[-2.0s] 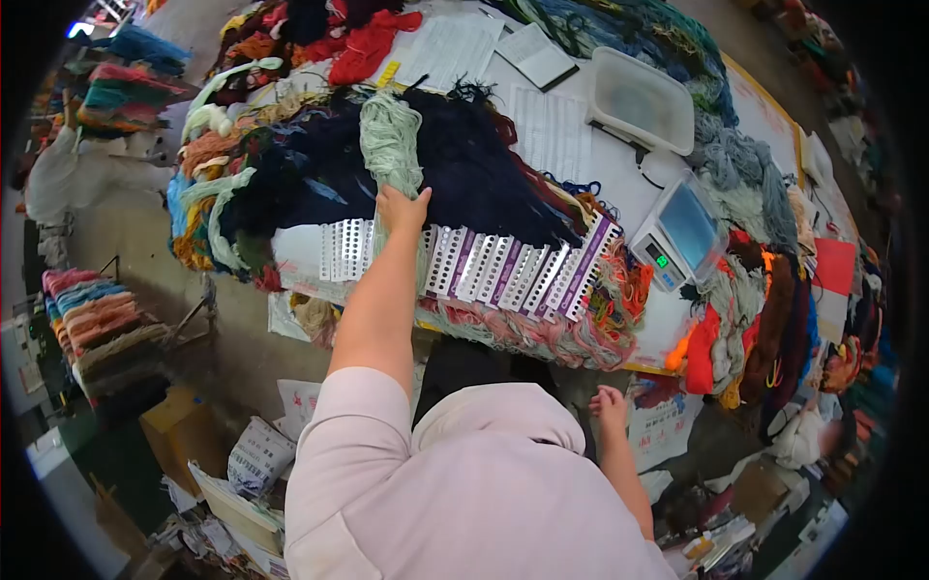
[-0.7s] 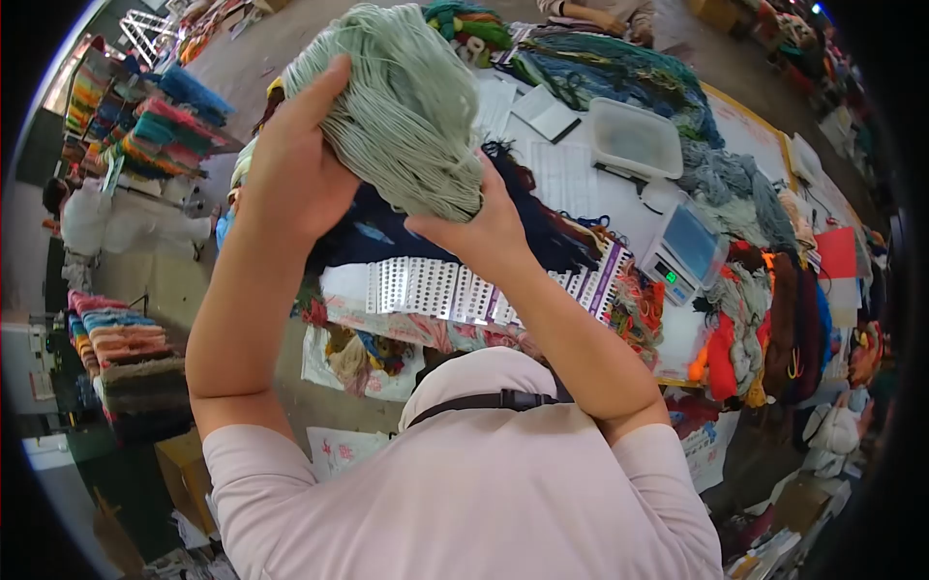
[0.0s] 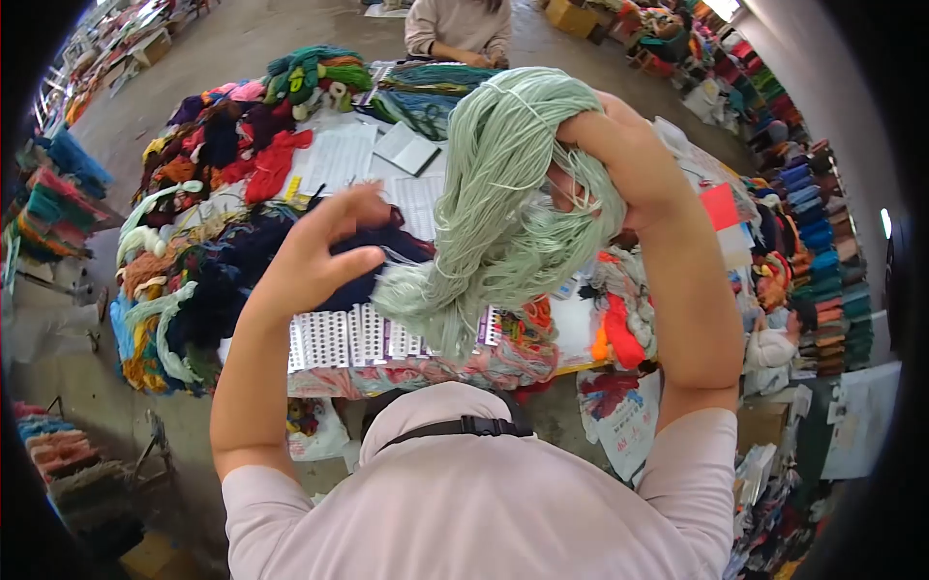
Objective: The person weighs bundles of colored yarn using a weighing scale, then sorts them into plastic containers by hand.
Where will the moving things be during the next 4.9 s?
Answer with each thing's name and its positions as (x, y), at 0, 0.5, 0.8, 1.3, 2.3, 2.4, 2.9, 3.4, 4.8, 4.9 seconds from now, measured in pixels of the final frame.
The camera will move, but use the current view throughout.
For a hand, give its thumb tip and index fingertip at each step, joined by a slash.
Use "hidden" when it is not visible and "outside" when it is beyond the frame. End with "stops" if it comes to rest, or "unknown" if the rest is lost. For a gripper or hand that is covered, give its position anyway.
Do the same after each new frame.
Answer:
pale green yarn hank: (501, 196) (702, 228) (759, 271) (735, 313) (606, 300) (591, 306) (537, 309) (547, 300) (665, 335) (662, 338)
scissors with yellow and orange handles: (695, 307) (695, 307) (695, 307) (695, 307) (716, 341) (719, 352) (542, 375) (503, 338) (674, 356) (678, 361)
left hand: (383, 260)/(384, 202) (587, 260)/(616, 249) (704, 284)/(716, 339) (771, 282)/(758, 283) (610, 319)/(595, 321) (596, 324)/(581, 328) (519, 308)/(506, 307) (529, 331)/(516, 301) (660, 344)/(668, 325) (659, 342)/(666, 322)
right hand: (549, 118)/(528, 120) (777, 182)/(761, 184) (787, 249)/(776, 220) (706, 318)/(705, 319) (717, 352)/(717, 350) (717, 361)/(717, 359) (563, 393)/(541, 381) (541, 364)/(491, 348) (688, 362)/(667, 386) (690, 366)/(671, 393)

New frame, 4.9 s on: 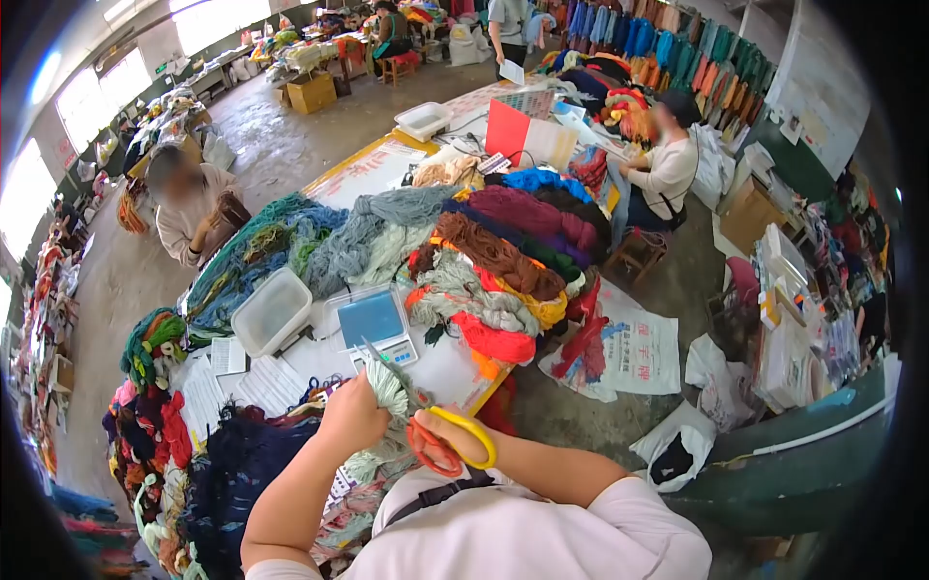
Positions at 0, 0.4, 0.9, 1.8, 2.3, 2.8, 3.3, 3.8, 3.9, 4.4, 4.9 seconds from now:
pale green yarn hank: (386, 399) (420, 423) (376, 353) (443, 362) (458, 364) (489, 322) (505, 326) (490, 348) (495, 348) (514, 355) (534, 311)
scissors with yellow and orange handles: (421, 406) (450, 387) (517, 332) (533, 380) (510, 358) (542, 308) (567, 241) (564, 384) (545, 389) (605, 321) (595, 342)
left hand: (382, 407)/(379, 378) (418, 410)/(417, 387) (374, 296)/(379, 248) (442, 322)/(464, 321) (460, 304)/(477, 324) (463, 241)/(510, 258) (486, 356)/(525, 360) (483, 284)/(521, 315) (486, 279)/(523, 307) (492, 281)/(534, 315) (539, 236)/(541, 248)
right hand: (423, 409)/(428, 450) (450, 388)/(448, 427) (464, 378)/(487, 346) (548, 415)/(509, 397) (536, 384)/(491, 387) (492, 346)/(513, 309) (542, 247)/(539, 250) (586, 409)/(535, 395) (573, 414)/(519, 408) (586, 336)/(575, 332) (542, 358)/(565, 337)

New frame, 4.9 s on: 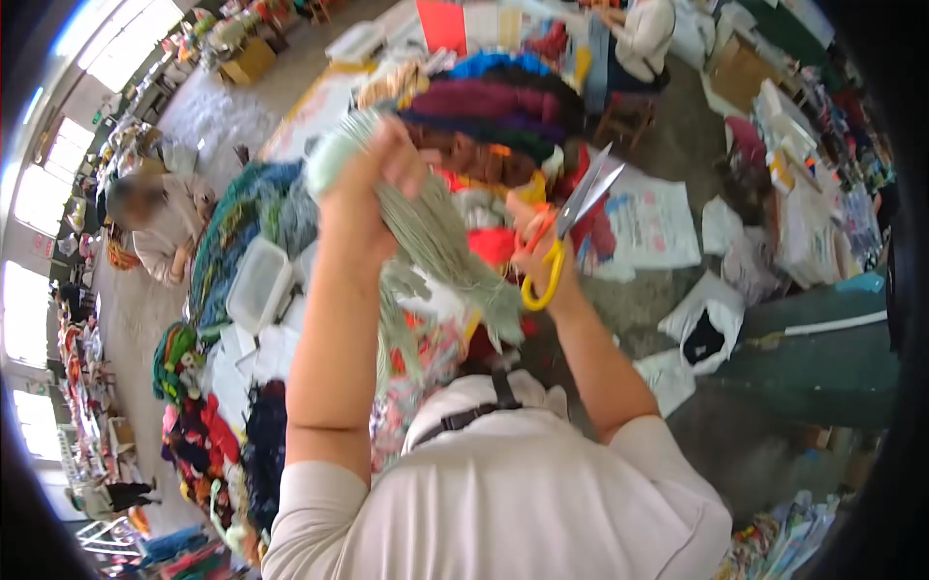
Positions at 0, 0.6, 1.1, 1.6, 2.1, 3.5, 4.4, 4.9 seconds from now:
pale green yarn hank: (414, 225) (391, 237) (415, 265) (396, 232) (373, 233) (276, 261) (309, 345) (246, 494)
scissors with yellow and orange handles: (560, 232) (518, 220) (502, 243) (552, 256) (471, 298) (411, 268) (453, 246) (462, 131)
left hand: (387, 128)/(399, 142) (281, 141)/(288, 145) (449, 255)/(438, 252) (424, 227)/(407, 222) (420, 244)/(395, 238) (83, 299)/(119, 195) (110, 388)/(111, 385) (153, 562)/(146, 552)
right hand: (497, 264)/(521, 232) (484, 261)/(473, 225) (466, 270)/(467, 238) (511, 280)/(523, 243) (477, 297)/(465, 336) (394, 299)/(412, 249) (435, 266)/(444, 242) (469, 145)/(476, 135)

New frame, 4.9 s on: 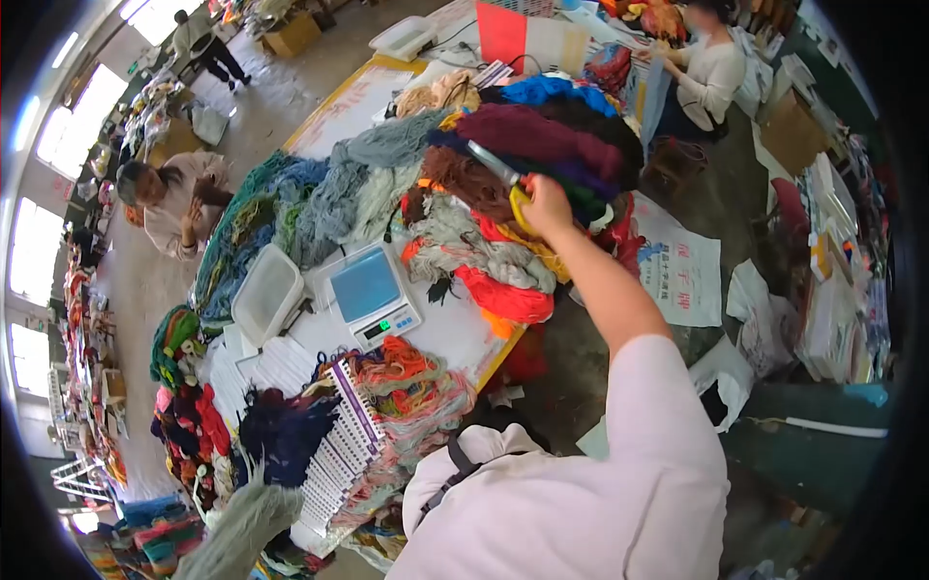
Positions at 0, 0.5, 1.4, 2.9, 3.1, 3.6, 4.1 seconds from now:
pale green yarn hank: (239, 529) (236, 572) outside outside outside (185, 535) (180, 527)
right hand: (519, 200)/(529, 188) (477, 191)/(478, 181) (265, 507)/(264, 503) outside (165, 558)/(162, 553) (180, 522)/(175, 511) (178, 521)/(183, 513)

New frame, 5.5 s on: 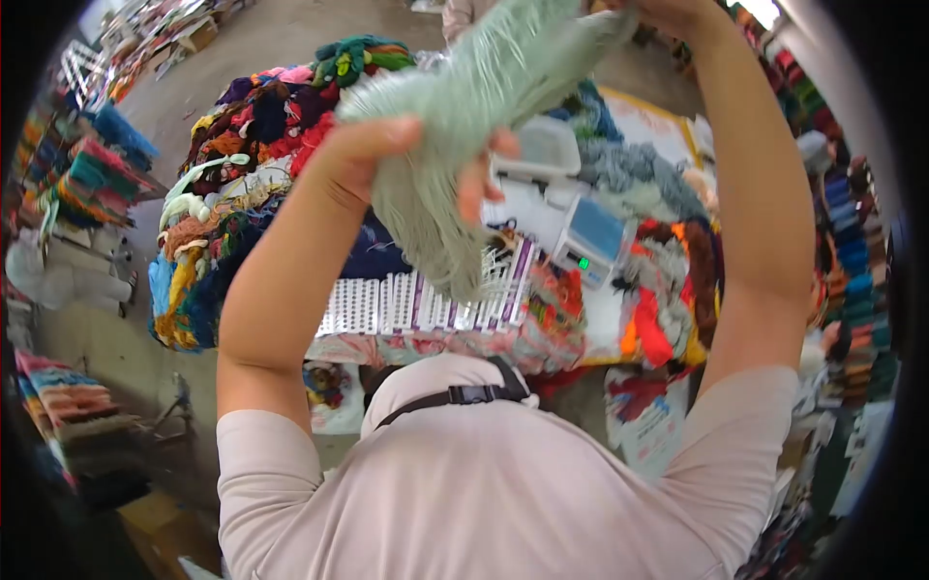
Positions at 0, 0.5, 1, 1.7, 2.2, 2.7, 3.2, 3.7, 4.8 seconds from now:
pale green yarn hank: (457, 123) (482, 143) (459, 75) (408, 84) (405, 79) (432, 121) (463, 213) (325, 211) (420, 230)
left hand: (404, 122)/(509, 141) outside outside outside outside outside (382, 147)/(431, 127) (201, 78)/(209, 63) (457, 257)/(459, 253)
right hand: outside (536, 110)/(514, 113) outside outside outside (482, 88)/(484, 62) (452, 304)/(447, 266) (668, 300)/(696, 285) (458, 276)/(454, 271)

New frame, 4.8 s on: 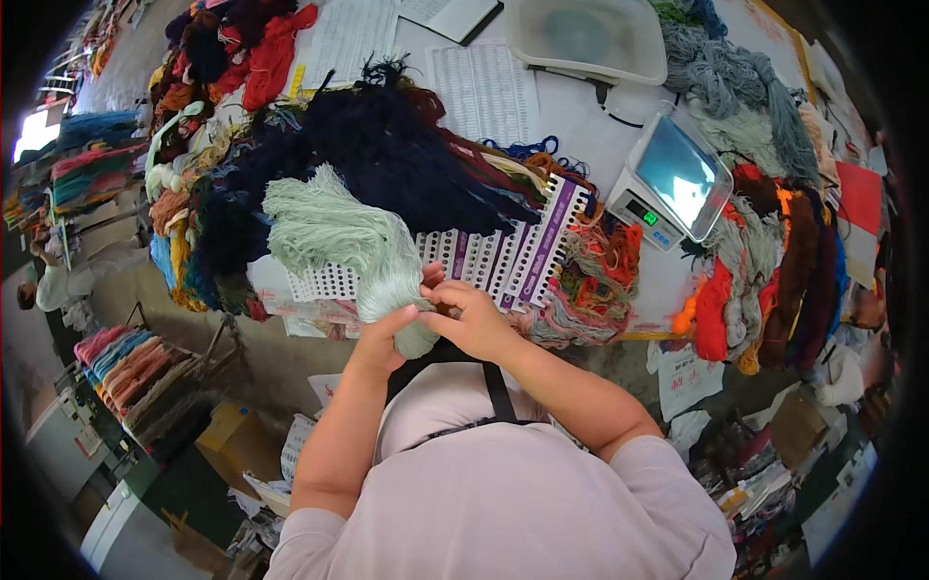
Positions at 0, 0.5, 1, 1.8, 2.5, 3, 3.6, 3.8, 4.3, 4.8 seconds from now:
pale green yarn hank: (360, 249) (332, 220) (279, 259) (243, 346) (246, 378) (250, 371) (256, 378) (263, 382) (274, 427) (324, 369)
left hand: (414, 307)/(427, 281) (384, 269)/(388, 204) (338, 311)/(343, 226) (309, 406)/(266, 294) (323, 432)/(267, 318) (327, 416)/(278, 322) (328, 429)/(299, 336) (337, 423)/(307, 334) (261, 444)/(310, 407) (254, 263)/(257, 279)
right hand: (424, 319)/(425, 301) (403, 277)/(408, 266) (369, 317)/(369, 309) (327, 404)/(326, 390) (350, 433)/(350, 421) (355, 425)/(357, 416) (355, 436)/(359, 422) (354, 449)/(363, 436) (522, 455)/(503, 455) (816, 418)/(805, 433)

